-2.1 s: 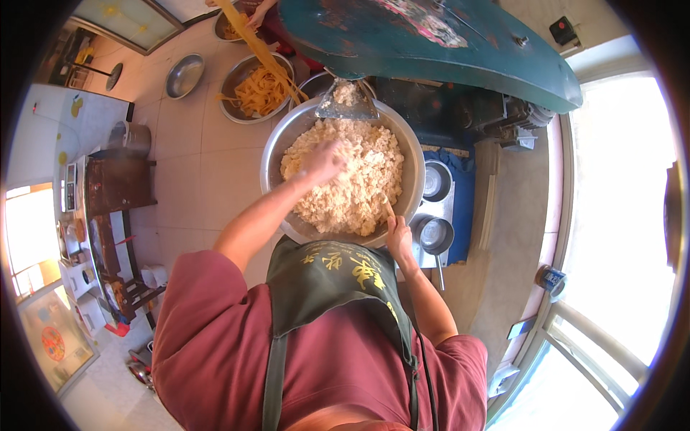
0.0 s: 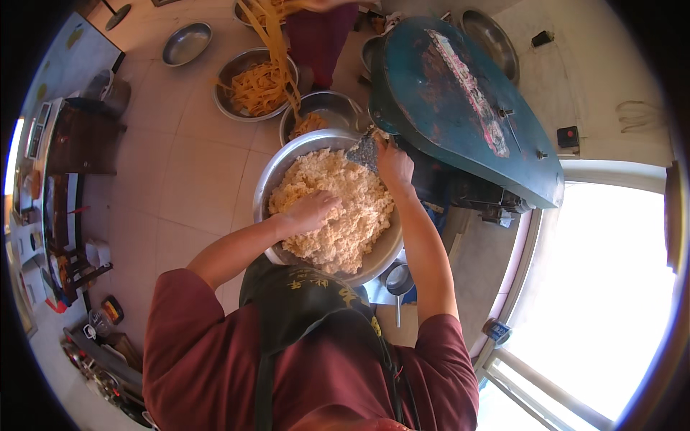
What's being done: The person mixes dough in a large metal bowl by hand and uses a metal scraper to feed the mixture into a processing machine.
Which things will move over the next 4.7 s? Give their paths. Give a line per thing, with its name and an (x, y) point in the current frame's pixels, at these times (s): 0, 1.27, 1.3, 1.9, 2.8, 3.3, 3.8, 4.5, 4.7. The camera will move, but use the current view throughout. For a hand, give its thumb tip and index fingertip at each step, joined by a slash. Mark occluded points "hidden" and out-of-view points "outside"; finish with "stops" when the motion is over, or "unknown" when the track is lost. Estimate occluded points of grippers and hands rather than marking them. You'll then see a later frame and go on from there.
short wooden stick: (379, 139) (384, 145) (385, 146) (386, 154) (382, 157) (389, 173) (391, 169) (380, 150) (382, 144)
left hand: (321, 225)/(338, 201) (359, 181)/(368, 161) (362, 175)/(370, 154) (345, 174)/(359, 163) (363, 197)/(368, 185) (345, 196)/(355, 183) (325, 202)/(340, 192) (323, 207)/(335, 190) (324, 210)/(341, 195)
right hand: (379, 145)/(388, 146) (385, 152)/(393, 160) (388, 157)/(396, 164) (389, 159)/(393, 169) (387, 163)/(392, 170) (395, 185)/(399, 186) (397, 182)/(399, 184) (378, 156)/(385, 160) (379, 150)/(386, 156)

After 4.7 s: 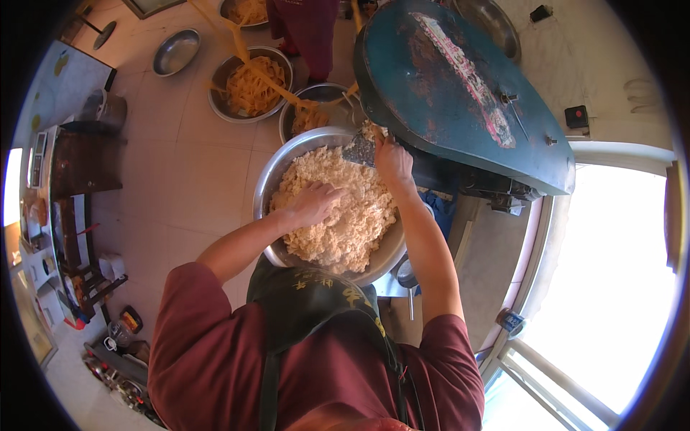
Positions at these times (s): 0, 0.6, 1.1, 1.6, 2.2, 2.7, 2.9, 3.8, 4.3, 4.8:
short wooden stick: (378, 137) (374, 136) (381, 146) (377, 138) (380, 147) (383, 156) (381, 161) (388, 165) (373, 147) (371, 143)
left hand: (325, 211)/(341, 194) (337, 210)/(346, 192) (342, 194)/(338, 181) (335, 205)/(341, 180) (336, 210)/(345, 182) (368, 156)/(369, 127) (358, 171)/(364, 150) (350, 128)/(359, 117) (343, 162)/(358, 144) (353, 143)/(364, 123)
right hand: (376, 144)/(385, 149) (372, 142)/(382, 143) (382, 152)/(391, 158) (375, 145)/(382, 140) (371, 142)/(375, 134) (389, 165)/(395, 171) (383, 165)/(388, 165) (395, 176)/(400, 182) (373, 151)/(380, 153) (372, 147)/(378, 148)

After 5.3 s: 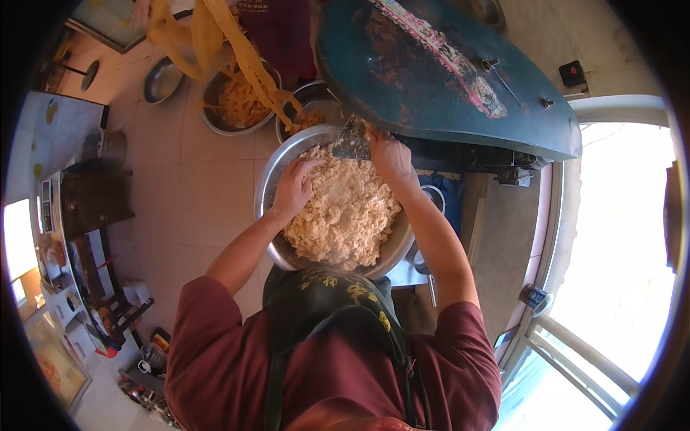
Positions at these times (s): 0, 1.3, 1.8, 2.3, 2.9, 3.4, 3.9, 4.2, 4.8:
short wooden stick: (371, 133) (359, 136) (362, 131) (372, 141) (379, 150) (393, 165) (406, 181) (404, 204) (397, 212)
left hand: (307, 180)/(316, 161) (326, 217)/(327, 191) (319, 221)/(328, 198) (341, 202)/(347, 182) (348, 161)/(360, 141) (329, 184)/(339, 168) (364, 201)/(367, 190) (330, 226)/(343, 214) (336, 215)/(347, 199)
right hand: (373, 139)/(382, 141) (360, 142)/(373, 146) (361, 138)/(368, 137) (377, 151)/(386, 154) (383, 153)/(388, 155) (372, 128)/(381, 128) (411, 196)/(414, 191) (410, 219)/(413, 214) (402, 226)/(406, 218)

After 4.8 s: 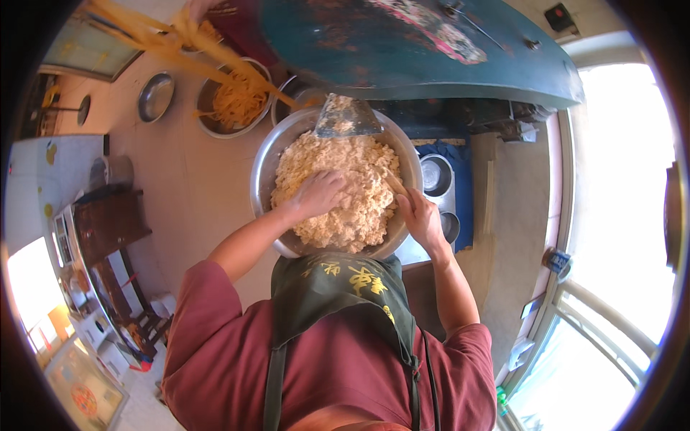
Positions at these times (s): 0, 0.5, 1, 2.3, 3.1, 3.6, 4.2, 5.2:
short wooden stick: (395, 185) (358, 111) (352, 113) (347, 104) (340, 115) (348, 123) (369, 119) (358, 110)
left hand: (335, 198)/(344, 180) (316, 187)/(309, 165) (305, 190)/(303, 173) (307, 168)/(302, 154) (300, 195)/(307, 173) (324, 193)/(324, 170) (341, 151)/(353, 128) (346, 148)/(352, 126)
right hand: (401, 199)/(405, 190) (361, 117)/(373, 123) (357, 120)/(368, 124) (347, 111)/(359, 112) (339, 113)/(354, 115) (351, 128)/(364, 131) (378, 129)/(387, 133) (354, 109)/(367, 107)

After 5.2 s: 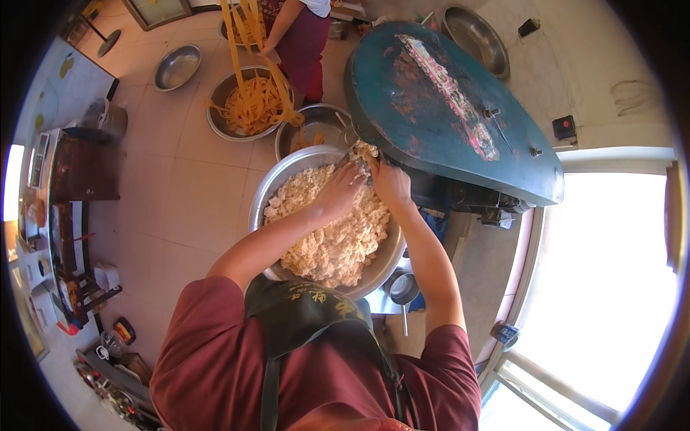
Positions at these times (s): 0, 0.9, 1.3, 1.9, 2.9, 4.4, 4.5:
left hand: (349, 193)/(362, 175) (302, 209)/(307, 199) (294, 201)/(301, 188) (340, 189)/(341, 178) (374, 206)/(378, 194) (308, 206)/(315, 196) (309, 205)/(314, 195)
right hand: (370, 161)/(380, 163) (366, 161)/(375, 159) (375, 185)/(383, 187) (371, 172)/(378, 174) (369, 161)/(379, 163) (374, 172)/(369, 154) (375, 170)/(371, 153)

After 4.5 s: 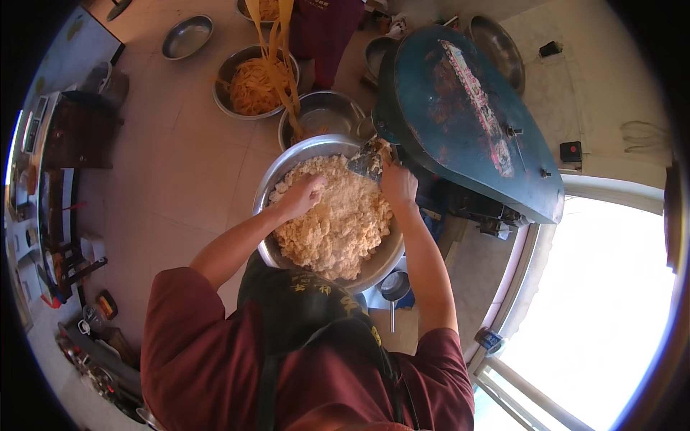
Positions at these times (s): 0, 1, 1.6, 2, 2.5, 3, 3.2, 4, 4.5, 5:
short wooden stick: (385, 158) (383, 159) (397, 238) (389, 253) (368, 252) (368, 240) (389, 216) (383, 155) (371, 155) (380, 148)
left hand: (316, 196)/(323, 185) (358, 190)/(364, 175) (365, 240)/(377, 233) (353, 238)/(363, 234) (321, 193)/(335, 183) (342, 206)/(339, 189) (331, 206)/(333, 190) (317, 213)/(322, 211) (335, 220)/(345, 204) (348, 206)/(359, 188)
right hand: (388, 168)/(386, 150) (385, 161)/(391, 167) (399, 249)/(399, 251) (389, 267)/(389, 267) (369, 262)/(371, 262) (372, 253)/(375, 249) (387, 226)/(388, 225) (385, 167)/(388, 166) (374, 164)/(383, 166) (381, 157)/(387, 158)

